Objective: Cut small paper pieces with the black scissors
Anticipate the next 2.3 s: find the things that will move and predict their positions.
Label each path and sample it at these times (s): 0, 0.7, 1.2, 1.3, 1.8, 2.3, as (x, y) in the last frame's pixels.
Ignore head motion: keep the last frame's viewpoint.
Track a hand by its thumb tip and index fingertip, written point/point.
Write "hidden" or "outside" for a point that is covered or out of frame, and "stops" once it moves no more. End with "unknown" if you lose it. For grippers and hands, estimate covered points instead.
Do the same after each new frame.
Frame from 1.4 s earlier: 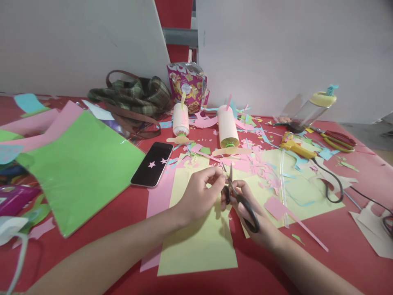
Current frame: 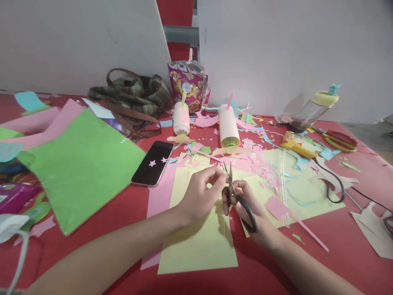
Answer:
small pale yellow paper piece: (227, 176) (225, 174) (221, 174) (221, 174) (218, 174) (220, 183)
left hand: (226, 177)/(226, 188) (223, 176)/(221, 186) (217, 176)/(214, 186) (217, 177)/(214, 186) (214, 178)/(210, 188) (215, 185)/(212, 196)
right hand: (236, 202)/(233, 194) (236, 203)/(234, 196) (233, 206)/(232, 197) (233, 206)/(233, 197) (228, 207)/(234, 197) (230, 199)/(241, 191)

